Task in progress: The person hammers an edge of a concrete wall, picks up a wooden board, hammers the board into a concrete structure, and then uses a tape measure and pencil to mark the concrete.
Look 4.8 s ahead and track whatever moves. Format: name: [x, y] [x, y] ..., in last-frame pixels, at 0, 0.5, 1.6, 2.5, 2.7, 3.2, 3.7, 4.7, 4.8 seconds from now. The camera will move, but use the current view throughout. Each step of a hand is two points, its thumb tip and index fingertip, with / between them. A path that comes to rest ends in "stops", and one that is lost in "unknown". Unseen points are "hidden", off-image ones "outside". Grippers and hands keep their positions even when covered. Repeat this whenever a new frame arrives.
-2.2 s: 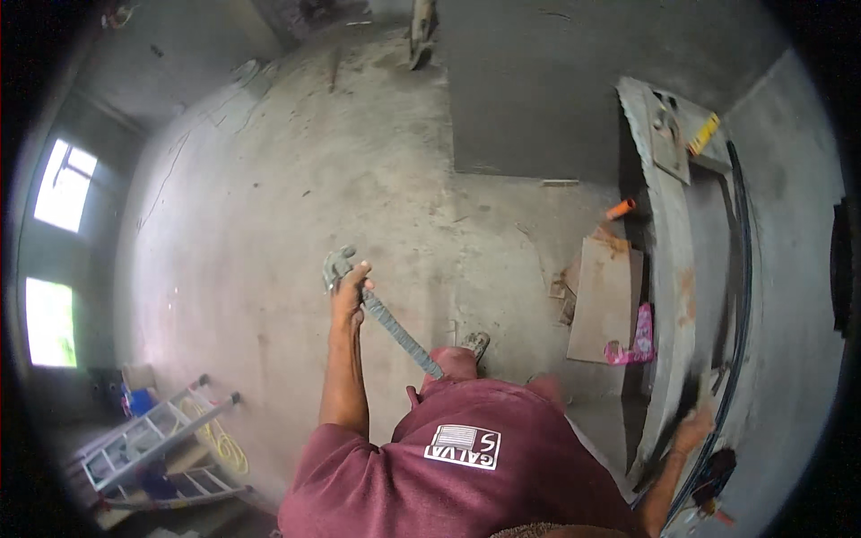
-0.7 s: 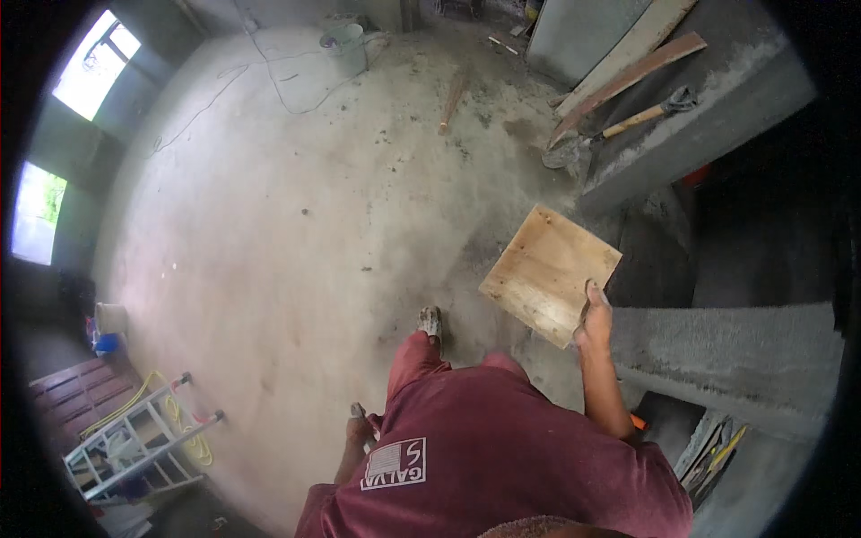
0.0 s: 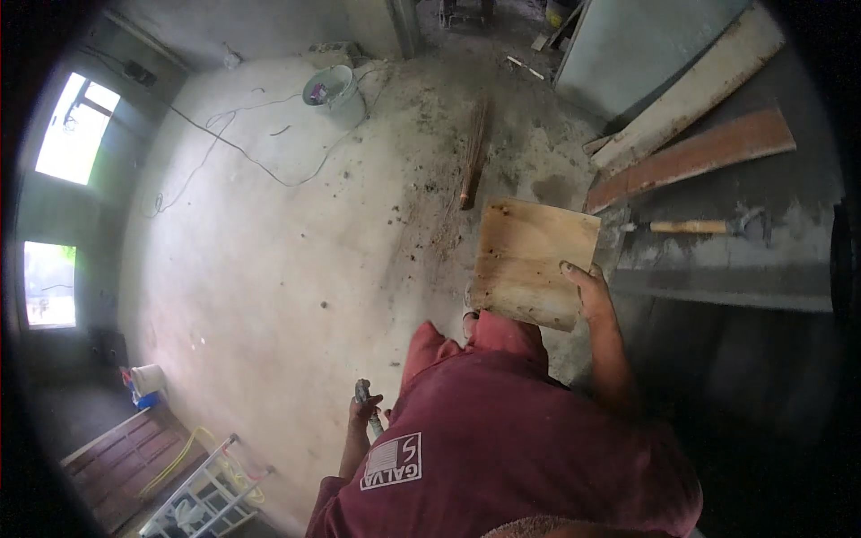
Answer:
claw hammer with wrapped handle: [369, 410] [365, 282] [443, 31] [435, 55] [432, 55] [442, 55] [463, 56] [444, 54] [437, 55]
square plywood board: [534, 264] [528, 114] [482, 38] [443, 57] [443, 57] [465, 75] stops
left hand: [381, 394]/[372, 387] [381, 267]/[373, 262] [443, 22]/[447, 29] [432, 51]/[435, 55] [431, 50]/[433, 56] [435, 52]/[439, 56] [455, 51]/[460, 56] [445, 57]/[447, 62] [445, 57]/[448, 61]
right hand: [570, 269]/[565, 256] [541, 96]/[545, 102] [487, 20]/[490, 22] [444, 51]/[438, 47] [446, 48]/[441, 45] [461, 68]/[457, 64] [467, 48]/[466, 51] [453, 52]/[458, 52] [446, 52]/[450, 52]

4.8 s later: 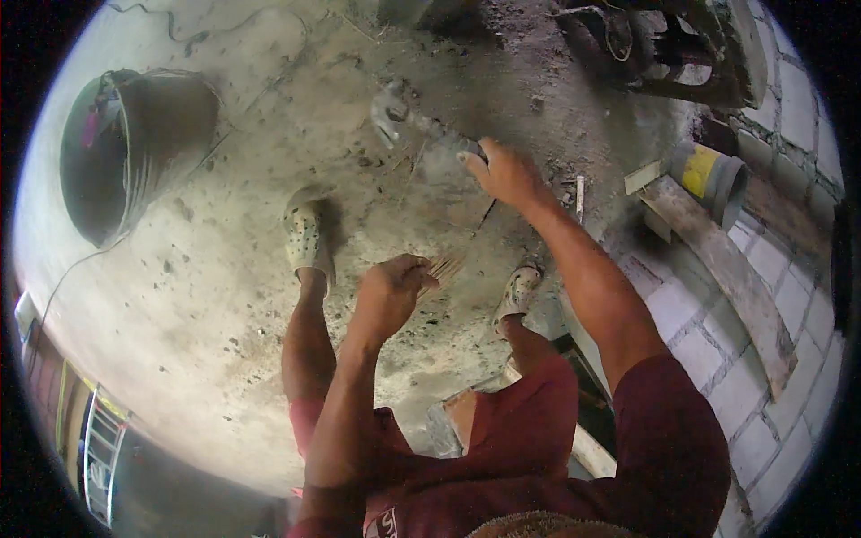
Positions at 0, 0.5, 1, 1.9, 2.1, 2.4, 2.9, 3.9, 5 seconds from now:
claw hammer with wrapped handle: [437, 132] [451, 77] [469, 73] [473, 67] [495, 100] [484, 78] [492, 74] [498, 61] [473, 81]
left hand: [421, 270]/[422, 268] [440, 271]/[439, 271] [452, 262]/[450, 260] [450, 262]/[450, 258] [451, 262]/[448, 262] [434, 267]/[431, 261] [426, 266]/[421, 266] [433, 265]/[429, 261] [440, 264]/[433, 260]
right hand: [464, 159]/[481, 144] [479, 105]/[499, 101] [498, 99]/[518, 95] [496, 95]/[517, 97] [506, 108]/[499, 132] [503, 67]/[481, 84] [523, 72]/[499, 86] [511, 62]/[494, 80] [499, 108]/[519, 106]

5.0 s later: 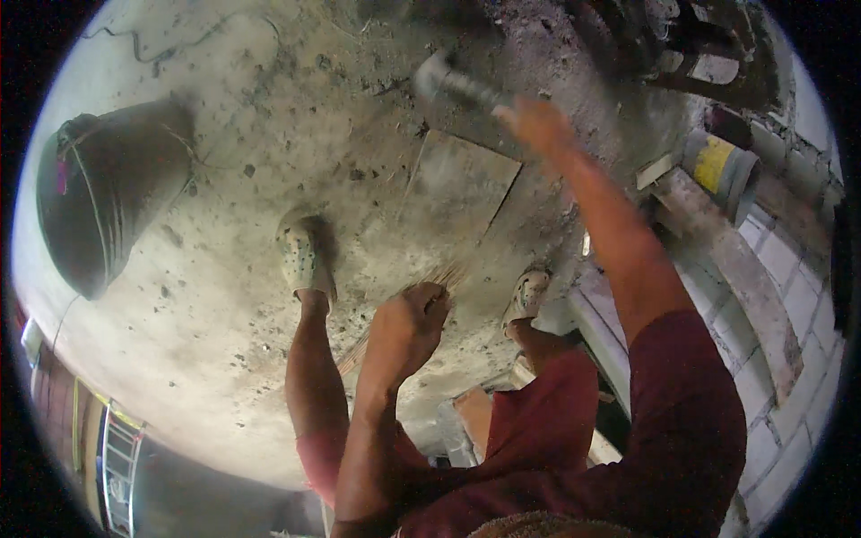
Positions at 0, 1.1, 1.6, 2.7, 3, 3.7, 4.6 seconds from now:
claw hammer with wrapped handle: [474, 90] [547, 74] [547, 74] [645, 200] [608, 236] [581, 153] [569, 156]
square plywood board: [461, 184] [456, 187] [477, 84] [468, 67] [468, 67] [490, 66] [506, 62]
left hand: [444, 303]/[435, 296] [436, 304]/[429, 279] [431, 296]/[435, 273] [439, 300]/[423, 304] [424, 209]/[402, 194] [459, 93]/[447, 48] [472, 97]/[458, 47]
right hand: [501, 110]/[524, 106] [486, 181]/[500, 159] [535, 73]/[539, 71] [597, 229]/[596, 225] [568, 265]/[548, 276] [549, 198]/[539, 218] [556, 214]/[543, 224]

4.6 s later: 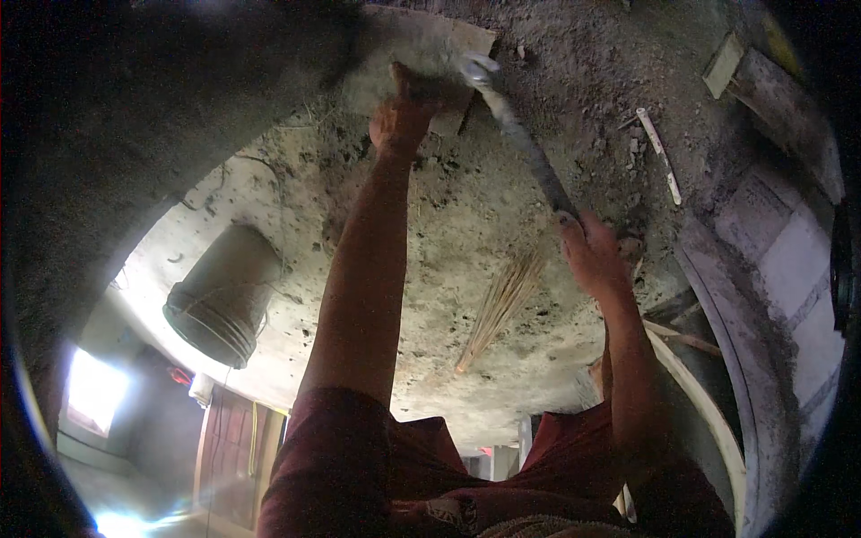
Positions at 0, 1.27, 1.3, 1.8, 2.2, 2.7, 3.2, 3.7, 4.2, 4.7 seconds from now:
claw hammer with wrapped handle: [530, 151] [501, 122] [501, 125] [504, 141] [487, 132] [484, 130] [483, 135] [414, 127] [366, 140] [478, 125]
square plywood board: [421, 65] [413, 89] stops
left hand: [438, 105]/[389, 67] [469, 170]/[475, 178] [467, 172]/[473, 178] [458, 170]/[463, 160] [410, 141]/[411, 138] [382, 87]/[378, 84] [391, 62]/[383, 59] [386, 61]/[378, 58] [370, 72]/[367, 69] [403, 82]/[376, 82]
right hand: [560, 217]/[563, 222] [539, 159]/[551, 181] [538, 158]/[550, 181] [540, 160]/[551, 182] [540, 159]/[547, 178] [543, 168]/[557, 178] [526, 166]/[546, 166] [484, 150]/[507, 155] [448, 157]/[483, 140] [529, 147]/[554, 158]

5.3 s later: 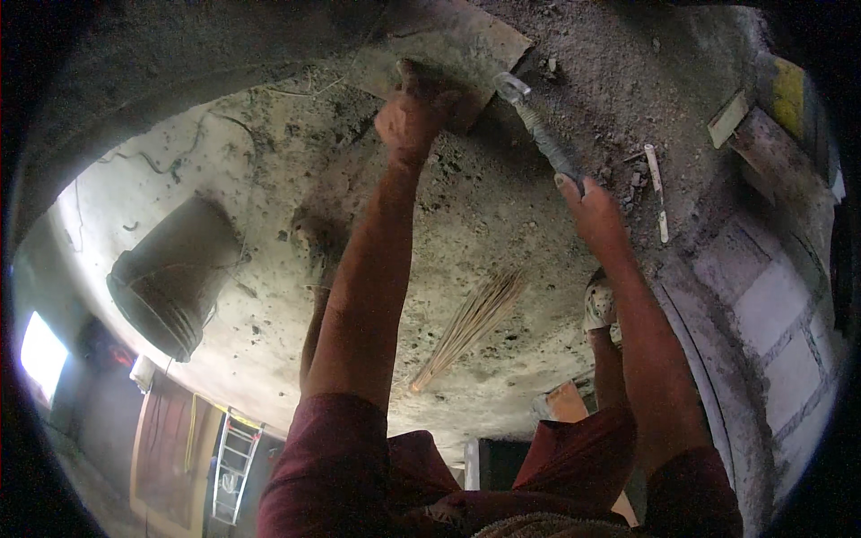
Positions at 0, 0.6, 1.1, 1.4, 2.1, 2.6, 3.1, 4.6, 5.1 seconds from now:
claw hammer with wrapped handle: [543, 139] [485, 87] [466, 66] [462, 50] [463, 94] [481, 63] [407, 116] [637, 393] [634, 441]
square plywood board: [444, 62] [441, 63] [422, 68] [437, 57] [450, 41] [448, 47] [438, 51] [453, 60] [453, 60]
left hand: [455, 97]/[408, 65] [451, 98]/[416, 78] [448, 101]/[398, 61] [457, 99]/[406, 60] [455, 95]/[426, 90] [456, 93]/[433, 97] [449, 101]/[403, 89] [398, 287]/[408, 278] [329, 476]/[331, 452]
right hand: [564, 182]/[583, 198] [533, 158]/[564, 168] [506, 119]/[540, 115] [505, 90]/[539, 90] [512, 120]/[542, 106] [504, 98]/[537, 94] [480, 163]/[508, 136] [637, 407]/[628, 423] [624, 467]/[616, 471]

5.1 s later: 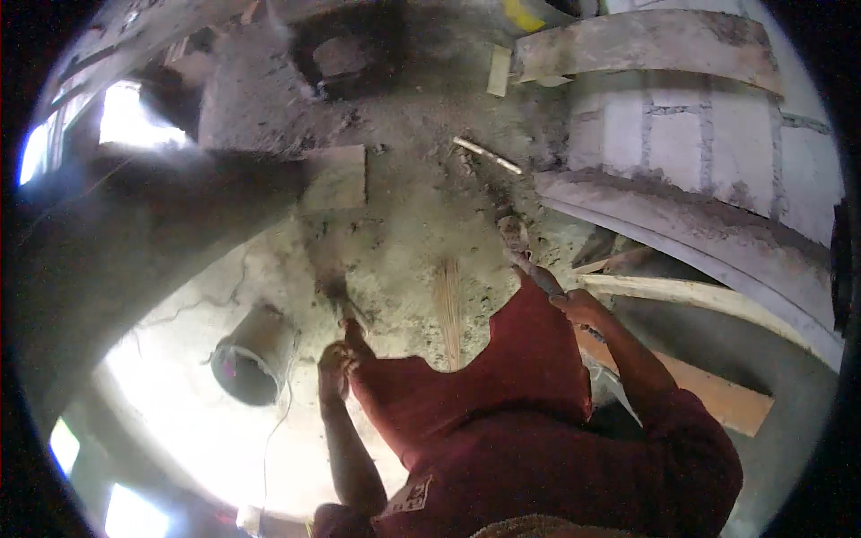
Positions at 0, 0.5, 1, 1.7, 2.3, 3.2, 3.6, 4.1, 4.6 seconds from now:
claw hammer with wrapped handle: [543, 280] [570, 291] [540, 435] [444, 496] [404, 506] [455, 504] [458, 516] [477, 531] [493, 536]
left hand: [346, 350]/[346, 341] [371, 382]/[371, 370] [279, 341]/[279, 329] [387, 338]/[390, 327] [545, 438]/[543, 431] [570, 468]/[566, 466] [559, 483]/[556, 480] [547, 479]/[548, 477] [552, 493]/[552, 490]
right hand: [551, 299]/[562, 312] [578, 313]/[595, 327] [534, 450]/[536, 460] [436, 502]/[427, 512] [403, 505]/[396, 512] [453, 506]/[447, 509] [456, 518]/[454, 520] [476, 532]/[473, 536] [494, 536]/[490, 537]

